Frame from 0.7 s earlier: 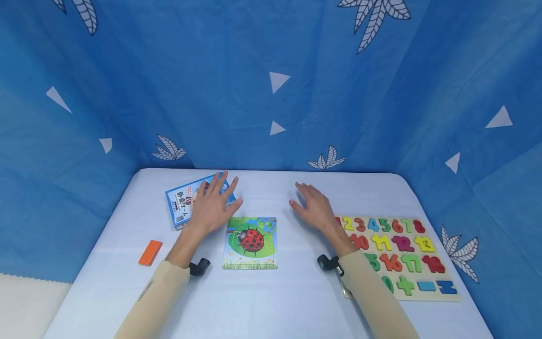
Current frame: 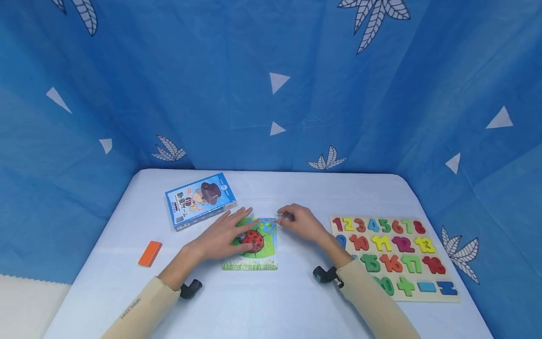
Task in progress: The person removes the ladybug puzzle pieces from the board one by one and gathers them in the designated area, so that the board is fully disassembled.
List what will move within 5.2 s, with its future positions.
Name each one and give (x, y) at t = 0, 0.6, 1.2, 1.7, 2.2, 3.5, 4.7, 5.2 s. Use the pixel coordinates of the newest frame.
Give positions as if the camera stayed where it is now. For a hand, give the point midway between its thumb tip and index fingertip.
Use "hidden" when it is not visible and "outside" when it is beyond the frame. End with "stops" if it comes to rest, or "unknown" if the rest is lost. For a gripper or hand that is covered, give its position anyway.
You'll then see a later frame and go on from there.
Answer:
blue-green corner puzzle piece: (268, 226) (267, 226) (266, 226) (266, 226) (266, 226) (267, 226) (284, 217) (300, 215)
left hand: (254, 235) (257, 251) stops
right hand: (277, 219) (270, 231) (270, 231) (269, 229) (269, 226) (268, 221) (286, 212) (300, 210)

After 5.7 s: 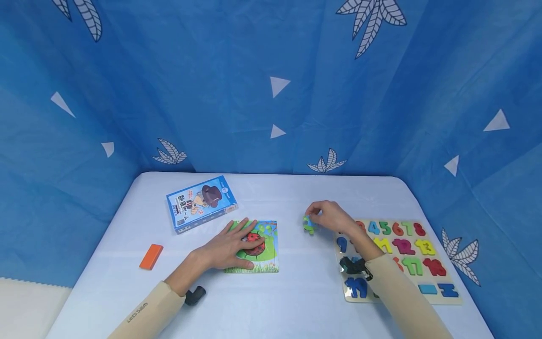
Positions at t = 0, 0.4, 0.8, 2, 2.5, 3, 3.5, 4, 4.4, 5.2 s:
right hand: (309, 219) (312, 221) (315, 222) (317, 221) (317, 222) (318, 223) (318, 223) (318, 223) (314, 222) (263, 238)

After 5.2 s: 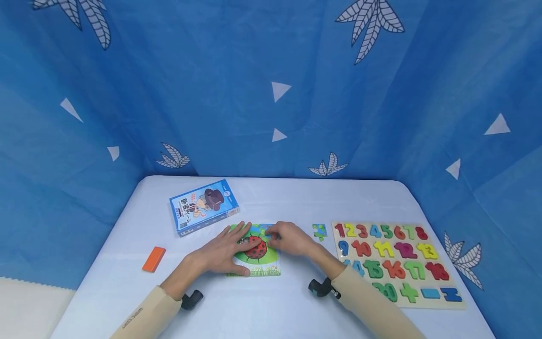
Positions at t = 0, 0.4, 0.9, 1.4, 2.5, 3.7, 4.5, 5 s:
blue-green edge puzzle piece with red tips: (255, 231) (255, 231) (255, 230) (255, 232) (254, 230) (275, 218) (286, 221) (293, 224)
right hand: (265, 241) (263, 241) (262, 238) (263, 236) (256, 232) (280, 219) (289, 219) (296, 221)

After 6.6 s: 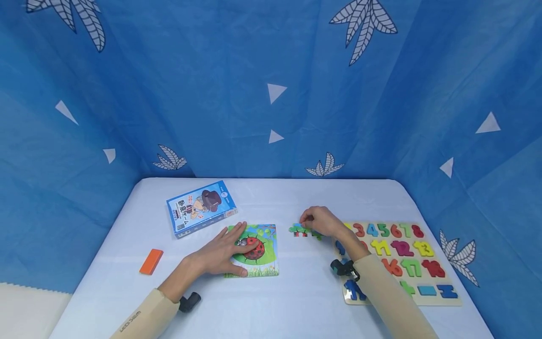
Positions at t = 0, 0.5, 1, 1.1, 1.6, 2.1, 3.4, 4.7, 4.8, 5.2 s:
right hand: (302, 226) (302, 227) (302, 226) (302, 227) (298, 223) (263, 238) (245, 243) (240, 237) stops

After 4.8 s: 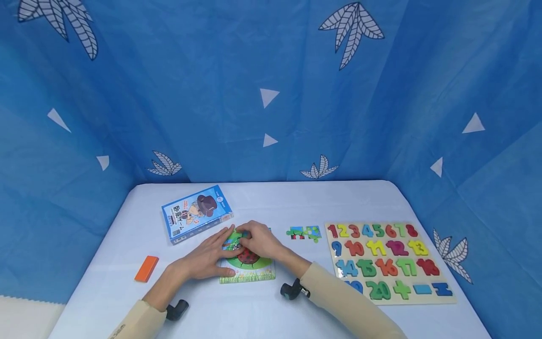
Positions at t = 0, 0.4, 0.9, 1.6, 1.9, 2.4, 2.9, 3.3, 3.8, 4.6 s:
green corner puzzle piece with ladybug head: (234, 239) (234, 240) (242, 236) (270, 229) (278, 231) (281, 232) (282, 233) (282, 234) (282, 234) hidden
right hand: (235, 238) (236, 238) (245, 231) (271, 224) (278, 226) (281, 229) (281, 230) (281, 230) (281, 230) (265, 245)

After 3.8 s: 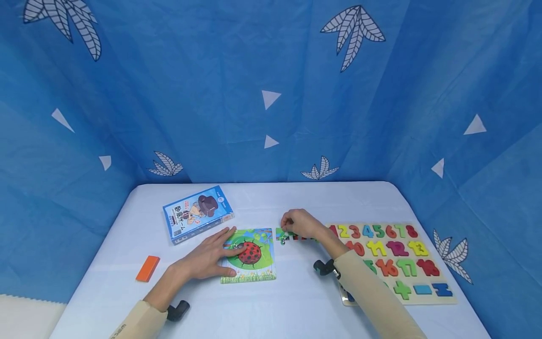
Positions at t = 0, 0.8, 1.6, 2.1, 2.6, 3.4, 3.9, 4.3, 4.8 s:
red and green puzzle piece: (263, 254) (263, 254) (263, 253) (263, 253) (263, 252) (265, 249) (284, 237) (296, 236) (313, 246)
left hand: (239, 264) (251, 275) (250, 278) unknown
right hand: (282, 231) (266, 246) (263, 256) (264, 255) (265, 253) (271, 248) (290, 237) (302, 235) (318, 242)

